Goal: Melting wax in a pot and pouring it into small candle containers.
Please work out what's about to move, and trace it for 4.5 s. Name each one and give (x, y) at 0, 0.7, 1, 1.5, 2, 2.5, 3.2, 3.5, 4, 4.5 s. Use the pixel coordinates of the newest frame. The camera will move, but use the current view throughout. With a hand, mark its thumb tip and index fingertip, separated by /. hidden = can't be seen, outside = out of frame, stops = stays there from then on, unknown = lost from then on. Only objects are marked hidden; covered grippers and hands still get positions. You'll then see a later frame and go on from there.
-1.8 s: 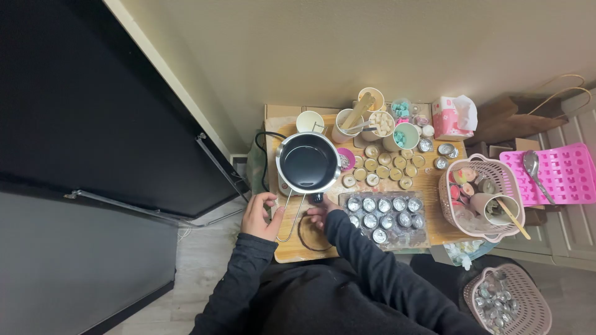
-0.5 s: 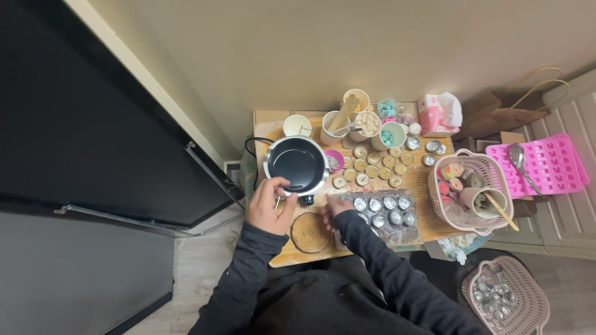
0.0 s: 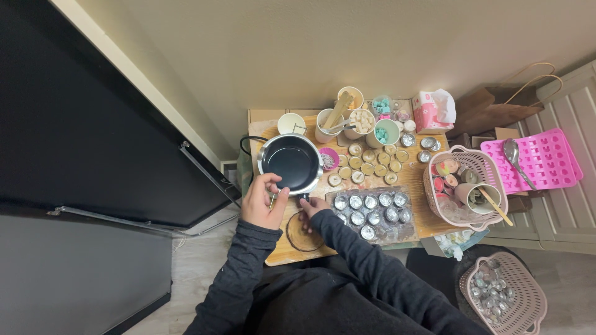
left hand: (287, 191)/(277, 179) (294, 190)/(286, 176) (345, 206)/(338, 195) (432, 221)/(432, 213) (491, 293)/(480, 285) (392, 48)/(380, 42) (284, 9)/(282, 17) (361, 89)/(352, 80) (259, 13)/(263, 27) (323, 66)/(318, 67)
right hand: (301, 199)/(301, 208) (299, 199)/(302, 209) (339, 167)/(338, 175) (456, 71)/(451, 68) (395, 109)/(399, 98) (361, 150)/(366, 128) (458, 280)/(445, 273) (429, 288)/(428, 279) (392, 240)/(389, 242) (364, 190)/(357, 188)

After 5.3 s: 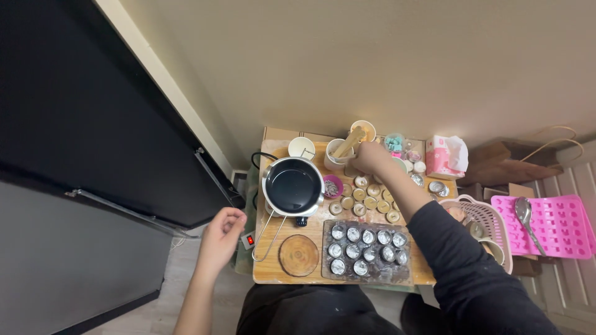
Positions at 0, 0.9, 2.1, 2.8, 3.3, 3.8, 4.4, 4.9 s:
small long-handled metal spoon: hidden (303, 200) (301, 181) (305, 190) (297, 183) (293, 187) (292, 185) (292, 194)
left hand: (244, 219)/(243, 218) (278, 226)/(278, 239) (276, 225)/(275, 239) stops
right hand: (353, 164)/(362, 168) (308, 202)/(316, 203) (306, 183)/(310, 182) (312, 186)/(313, 184) (304, 186)/(304, 185) (302, 192)/(302, 192) (301, 191)/(300, 190) (299, 203)/(301, 203)

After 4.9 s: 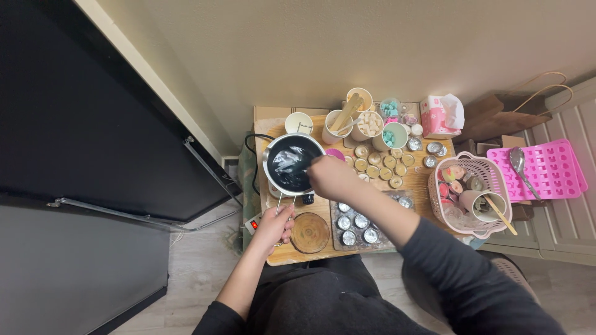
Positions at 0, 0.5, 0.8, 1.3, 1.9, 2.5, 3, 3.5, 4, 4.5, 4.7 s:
small long-handled metal spoon: (305, 171) (312, 171) (314, 161) (310, 158) (309, 158) (308, 159) (306, 169) (312, 171) (311, 164) stops
left hand: (291, 205)/(291, 217) (291, 206)/(291, 218) (290, 206)/(291, 219) (289, 207)/(290, 219) (290, 208)/(291, 220) (292, 207)/(292, 220) (291, 207)/(291, 220) (290, 207)/(293, 218) (289, 224)/(296, 223) (304, 204)/(305, 209) (301, 203)/(303, 206)
right hand: (314, 180)/(316, 179) (320, 179)/(322, 179) (323, 164)/(325, 166) (319, 164)/(320, 165) (319, 165)/(323, 165) (316, 163)/(318, 164) (313, 178)/(313, 177) (319, 181)/(323, 181) (319, 169)/(321, 169) (324, 167)/(329, 169) (326, 170)/(328, 168)

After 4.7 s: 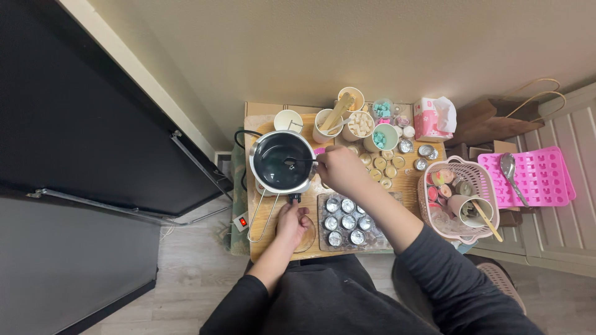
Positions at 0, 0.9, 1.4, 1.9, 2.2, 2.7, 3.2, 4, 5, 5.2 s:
steel melting pot with wire handle: (282, 163) (282, 163) (282, 163) (282, 163) (282, 163) (282, 163) (282, 168) (292, 206) (317, 242) (318, 242)
small long-handled metal spoon: (308, 161) (313, 162) (313, 159) (315, 162) (301, 164) (313, 162) (291, 161) (303, 204) (342, 225) (340, 224)
left hand: (295, 200)/(297, 203) (287, 198)/(302, 201) (294, 199)/(300, 201) (285, 201)/(308, 200) (308, 223)/(319, 223) (263, 212)/(256, 203) (279, 208)/(284, 217) (292, 242)/(293, 257) (317, 269)/(320, 281) (318, 268)/(320, 281)
right hand: (319, 168)/(321, 166) (325, 163)/(326, 165) (326, 161)/(328, 163) (321, 170)/(327, 166) (310, 173)/(313, 174) (322, 171)/(326, 171) (297, 164)/(301, 163) (313, 209)/(314, 207) (356, 226)/(356, 224) (356, 225)/(355, 223)

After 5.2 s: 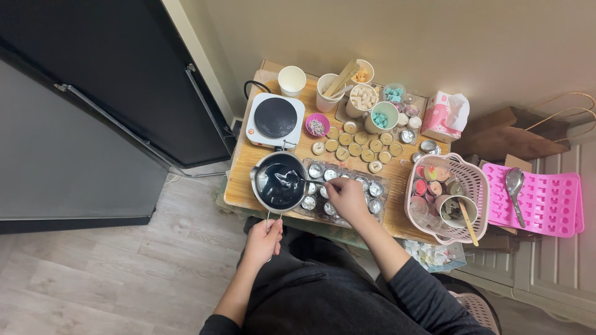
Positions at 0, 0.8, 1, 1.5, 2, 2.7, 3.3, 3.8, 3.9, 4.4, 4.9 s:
steel melting pot with wire handle: (279, 182) (285, 180) (284, 180) (284, 178) (278, 180) (278, 180) (279, 179) (280, 179) (280, 179) (288, 179) (294, 176)
small long-handled metal spoon: (312, 181) (315, 184) (316, 183) (325, 180) (334, 179) (330, 182) (329, 182) (331, 182) (331, 181) (337, 179) (327, 184)
left hand: (280, 220)/(280, 234) (285, 217)/(284, 231) (285, 218)/(284, 232) (283, 217)/(283, 230) (280, 217)/(280, 231) (280, 217)/(280, 231) (280, 217)/(281, 231) (281, 217)/(281, 231) (281, 217)/(281, 231) (286, 217)/(286, 231) (291, 214)/(290, 229)
right hand: (326, 185)/(328, 184) (334, 188)/(331, 189) (335, 188)/(332, 190) (345, 186)/(342, 188) (352, 184)/(352, 187) (342, 191)/(343, 189) (344, 191)/(344, 187) (343, 192)/(342, 187) (345, 192)/(344, 188) (353, 188)/(352, 185) (342, 189)/(343, 189)

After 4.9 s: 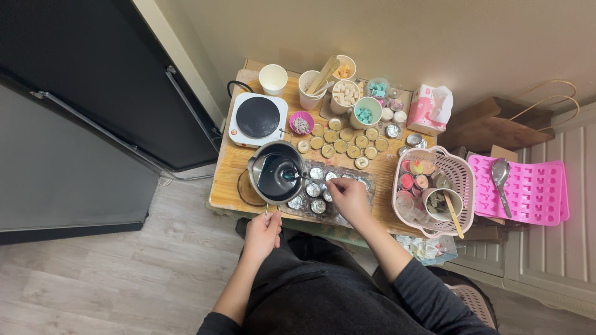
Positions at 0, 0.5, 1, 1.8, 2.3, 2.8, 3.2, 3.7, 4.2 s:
steel melting pot with wire handle: (277, 173) (280, 174) (278, 173) (274, 173) (276, 171) (293, 169) (302, 168) (304, 168) (300, 169)
small long-handled metal spoon: (313, 180) (313, 181) (325, 181) (334, 182) (337, 182) (335, 181) (336, 183) (333, 187) (341, 187)
left hand: (279, 212)/(279, 227) (282, 212)/(281, 228) (281, 212)/(280, 226) (277, 212)/(277, 227) (278, 211)/(278, 226) (290, 209)/(288, 223) (297, 209)/(296, 223) (299, 209)/(298, 222) (295, 209)/(293, 223)
right hand: (328, 184)/(329, 184) (332, 187)/(330, 188) (343, 188)/(341, 189) (348, 192)/(349, 190) (351, 193)/(352, 190) (351, 192)/(352, 190) (351, 193)/(353, 192) (351, 196)/(351, 197) (359, 197)/(357, 198)

